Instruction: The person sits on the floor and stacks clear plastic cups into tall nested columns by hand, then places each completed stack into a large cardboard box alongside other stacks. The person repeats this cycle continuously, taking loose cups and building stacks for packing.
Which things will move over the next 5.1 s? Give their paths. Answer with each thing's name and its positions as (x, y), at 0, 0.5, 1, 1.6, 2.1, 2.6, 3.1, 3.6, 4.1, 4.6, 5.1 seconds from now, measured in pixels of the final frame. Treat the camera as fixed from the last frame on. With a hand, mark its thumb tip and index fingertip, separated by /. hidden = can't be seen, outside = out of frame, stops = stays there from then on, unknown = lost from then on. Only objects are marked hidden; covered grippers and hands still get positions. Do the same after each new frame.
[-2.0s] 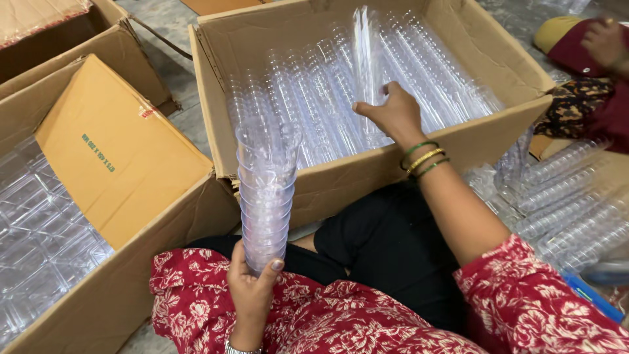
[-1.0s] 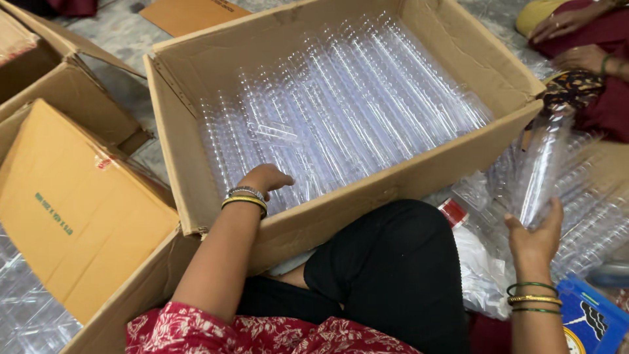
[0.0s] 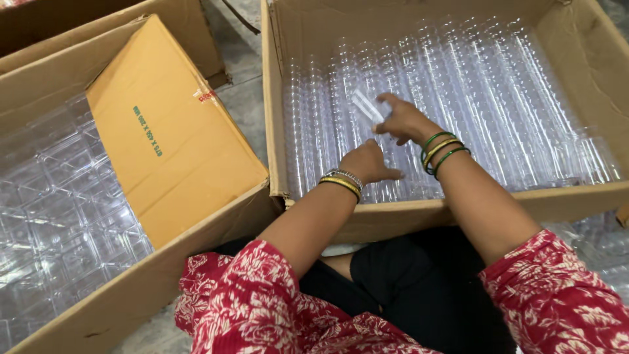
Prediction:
short stack of clear plastic cups: (369, 108) (405, 63) (418, 60) (355, 77) (355, 84) (346, 86) (357, 128) hidden hidden hidden hidden
stack of clear plastic cups: hidden hidden hidden hidden hidden hidden (482, 20) (433, 50) (389, 129) (383, 167) (378, 196)
left hand: (402, 177)/(372, 147) (377, 121)/(351, 102) (351, 98)/(341, 99) (379, 116)/(358, 96) (372, 117)/(345, 105) (365, 120)/(336, 111) (345, 153)/(335, 127) (389, 138)/(369, 95) (382, 222)/(355, 166) (360, 258)/(350, 217) (346, 285)/(335, 241)
right hand: (374, 129)/(381, 96) (400, 78)/(411, 64) (423, 61)/(423, 45) (390, 77)/(407, 67) (400, 138)/(425, 84) (398, 149)/(426, 114) (421, 61)/(487, 30) (419, 69)/(444, 27) (400, 228)/(402, 204) (408, 268)/(410, 242) (423, 267)/(413, 243)

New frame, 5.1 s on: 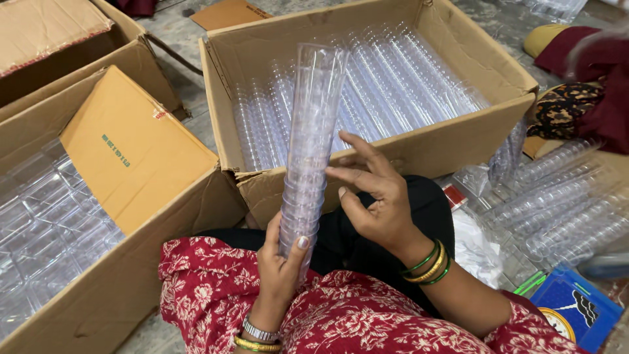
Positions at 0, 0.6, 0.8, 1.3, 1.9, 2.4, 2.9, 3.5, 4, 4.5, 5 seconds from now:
stack of clear plastic cups: (311, 157) (315, 176) (315, 193) (270, 219) (311, 137) (532, 171) (537, 191) (523, 186) stops
clear plastic cup: hidden hidden hidden (380, 98) (349, 110) (330, 117) stops
tall stack of clear plastic cups: hidden hidden hidden hidden hidden hidden hidden (265, 82) (280, 120) (288, 155) (308, 144)
left hand: (303, 236)/(291, 207) (302, 256)/(279, 223) (302, 260)/(269, 226) (280, 257)/(251, 242) (336, 224)/(310, 190) (307, 159)/(293, 163) (308, 172)/(281, 167) (266, 137)/(250, 145) (285, 174)/(284, 156) (277, 212)/(302, 199) (296, 224)/(313, 213)
right hand: (345, 191)/(330, 170) (354, 166)/(355, 132) (365, 164)/(366, 118) (373, 108)/(399, 82) (335, 232)/(339, 175) (487, 223)/(532, 206) (506, 220)/(547, 219) (492, 199)/(527, 179) (399, 192)/(398, 187) (338, 222)/(317, 202) (340, 199)/(332, 155)

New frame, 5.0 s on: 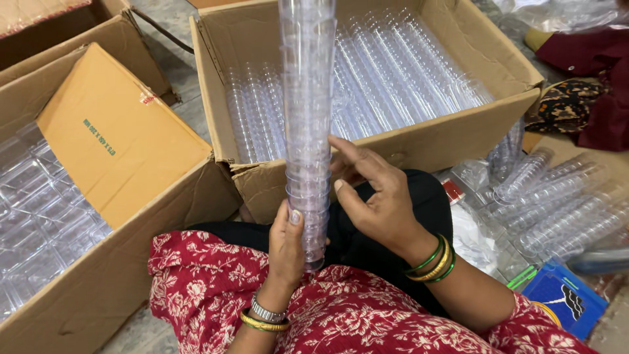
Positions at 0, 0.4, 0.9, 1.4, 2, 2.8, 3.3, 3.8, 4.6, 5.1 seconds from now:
tall stack of clear plastic cups: (308, 128) (316, 126) (334, 116) (354, 148) (255, 152) (546, 165) (539, 184) (539, 184) hidden hidden
tall stack of clear plastic cups: hidden hidden hidden hidden hidden hidden hidden (295, 96) (259, 101) (281, 131)
left hand: (296, 210)/(313, 199) (298, 220)/(310, 211) (302, 234)/(302, 214) (284, 245)/(254, 223) (276, 219)/(259, 203) (329, 150)/(317, 148) (333, 152)/(297, 131) (307, 126)/(297, 130) (253, 141)/(280, 137) (277, 187)/(297, 172)
right hand: (341, 185)/(335, 139) (349, 170)/(333, 153) (367, 146)/(367, 109) (366, 143)/(369, 114) (316, 128)/(319, 105) (506, 213)/(550, 204) (489, 142)/(520, 126) (387, 103)/(396, 87) (364, 132)/(358, 121) (335, 200)/(313, 185)

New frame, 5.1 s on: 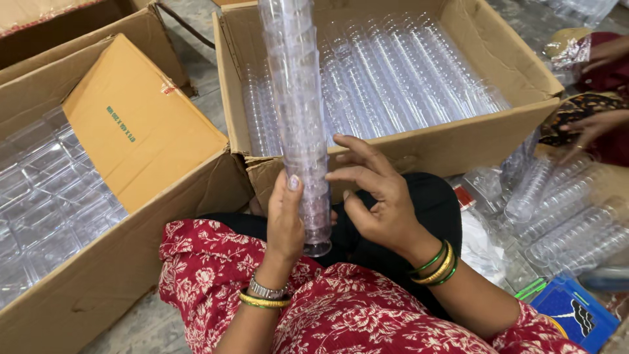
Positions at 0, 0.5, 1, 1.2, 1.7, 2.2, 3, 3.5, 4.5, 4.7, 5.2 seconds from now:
tall stack of clear plastic cups: (300, 123) (325, 121) (336, 116) (348, 116) (389, 171) (283, 214) (342, 124) (557, 157) (536, 182) stops
short stack of clear plastic cups: hidden hidden hidden hidden hidden (408, 76) (351, 87) (327, 92) stops
left hand: (293, 177)/(313, 165) (315, 198)/(320, 178) (316, 214)/(313, 189) (318, 223)/(310, 196) (325, 261)/(300, 221) (289, 260)/(269, 235) (338, 195)/(336, 165) outside (348, 138)/(330, 126) (348, 135)/(321, 117) (347, 107)/(330, 102)
right hand: (350, 194)/(329, 178) (360, 175)/(349, 130) (373, 154)/(361, 123) (380, 144)/(387, 94) (404, 178)/(407, 141) (394, 83)/(413, 65) (357, 203)/(373, 142) (505, 191)/(553, 183) (385, 143)/(405, 123) (385, 137)/(403, 118) (381, 114)/(391, 105)

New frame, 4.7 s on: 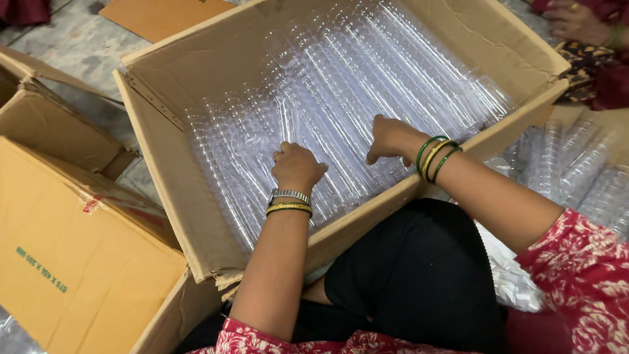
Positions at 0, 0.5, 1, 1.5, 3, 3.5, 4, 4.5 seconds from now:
tall stack of clear plastic cups: (339, 98) (338, 104) (304, 47) (86, 133) (261, 279) (292, 252) (302, 217) (339, 247)
left hand: (326, 167)/(290, 152) (317, 141)/(296, 136) (348, 155)/(334, 144) (277, 287)/(237, 261) (286, 343)/(289, 303) (308, 341)/(300, 305) (311, 343)/(298, 309) outside/(284, 327)
right hand: (371, 163)/(384, 132) (360, 145)/(366, 121) (340, 184)/(337, 125) (363, 51)/outside (344, 348)/outside (343, 330)/(322, 295) (358, 310)/(339, 288) (389, 267)/(381, 220)

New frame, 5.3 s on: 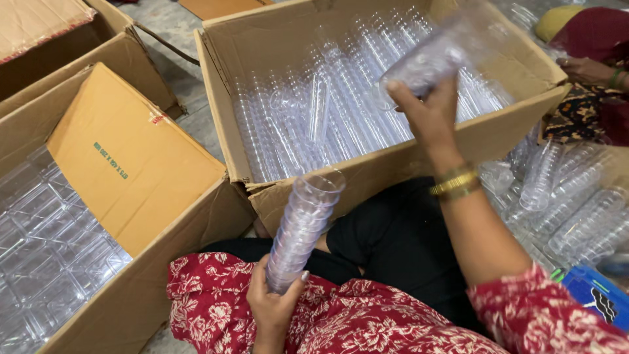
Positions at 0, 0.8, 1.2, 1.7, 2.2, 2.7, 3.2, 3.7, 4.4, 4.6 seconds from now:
short stack of clear plastic cups: (318, 108) (318, 108) (318, 108) (318, 108) (318, 108) (318, 108) (319, 106) (320, 104) (314, 23) (267, 21)
tall stack of clear plastic cups: (301, 232) (309, 195) (552, 131) (534, 169) (528, 150) stops
short stack of clear plastic cups: (437, 57) (349, 82) (349, 82) (349, 82) (349, 82) (349, 82) hidden hidden hidden hidden
short stack of clear plastic cups: hidden hidden hidden hidden hidden hidden (258, 87) (278, 97) (292, 100) (276, 100)
left hand: (302, 273)/(275, 254) (334, 274)/(307, 229) (372, 264)/(358, 226) (331, 225)/(327, 208) (314, 152)/(305, 139) (321, 171)/(310, 155) (295, 126)/(266, 113) (298, 136)/(267, 123) (300, 141)/(274, 121) (298, 125)/(274, 106)
right hand: (391, 90)/(414, 68) (358, 249)/(355, 201) (460, 196)/(492, 178) (527, 182)/(579, 166) (366, 130)/(383, 106) (361, 124)/(376, 101) (298, 100)/(309, 108) (313, 112)/(337, 91) (327, 35)/(326, 22) (333, 68)/(331, 70)

